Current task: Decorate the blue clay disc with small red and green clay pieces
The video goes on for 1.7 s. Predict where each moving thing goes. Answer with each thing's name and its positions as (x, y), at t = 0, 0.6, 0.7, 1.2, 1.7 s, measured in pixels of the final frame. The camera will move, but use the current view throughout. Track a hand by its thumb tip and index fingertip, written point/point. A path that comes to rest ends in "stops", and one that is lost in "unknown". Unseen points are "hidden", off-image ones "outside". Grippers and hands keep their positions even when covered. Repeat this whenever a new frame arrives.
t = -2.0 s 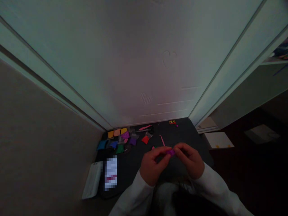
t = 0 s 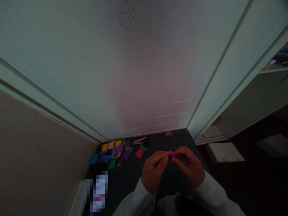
small purple clay piece: (171, 155) (168, 160) (171, 156) (170, 158) (182, 152)
left hand: (167, 157)/(173, 153) (153, 142)/(164, 135) (152, 141)/(159, 128) (152, 149)/(155, 124) (173, 146)/(177, 132)
right hand: (174, 159)/(175, 157) (171, 165)/(169, 159) (173, 162)/(170, 155) (182, 172)/(170, 148) (192, 142)/(189, 125)

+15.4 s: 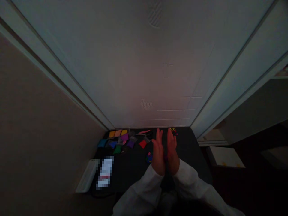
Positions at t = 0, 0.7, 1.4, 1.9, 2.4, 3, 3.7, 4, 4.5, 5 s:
small purple clay piece: (165, 157) (163, 149) (172, 155) hidden hidden (176, 166) hidden hidden hidden hidden
right hand: (164, 149)/(167, 135) (176, 144)/(177, 132) (173, 158)/(173, 156) (177, 167)/(175, 163) (176, 171)/(175, 163) (177, 168)/(176, 163) (174, 155)/(176, 147) (163, 163)/(165, 153) (164, 158)/(167, 149) (164, 158)/(168, 148)

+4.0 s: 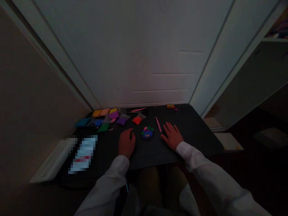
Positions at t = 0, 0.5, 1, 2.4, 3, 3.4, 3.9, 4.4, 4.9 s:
left hand: (134, 134)/(133, 129) (135, 129)/(133, 122) (136, 130)/(134, 133) stops
right hand: (162, 136)/(163, 126) (162, 132)/(165, 123) (163, 132)/(166, 123) (163, 148)/(162, 134) (167, 126)/(167, 119) (175, 140)/(175, 134) (171, 135)/(173, 126) (165, 138)/(166, 128) (165, 137)/(166, 128)

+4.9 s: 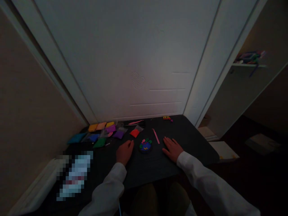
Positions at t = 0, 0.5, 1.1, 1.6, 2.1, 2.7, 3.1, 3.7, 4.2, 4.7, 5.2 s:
small purple clay piece: hidden hidden (179, 141) hidden hidden hidden hidden hidden hidden (172, 143) hidden
right hand: (164, 148)/(164, 138) (172, 140)/(173, 133) (178, 130)/(179, 127) (171, 134)/(172, 129) (169, 135)/(171, 129) (167, 137)/(168, 131) (165, 140)/(166, 133) (170, 143)/(169, 135) (170, 141)/(171, 133) (169, 147)/(170, 137) (165, 155)/(165, 142)

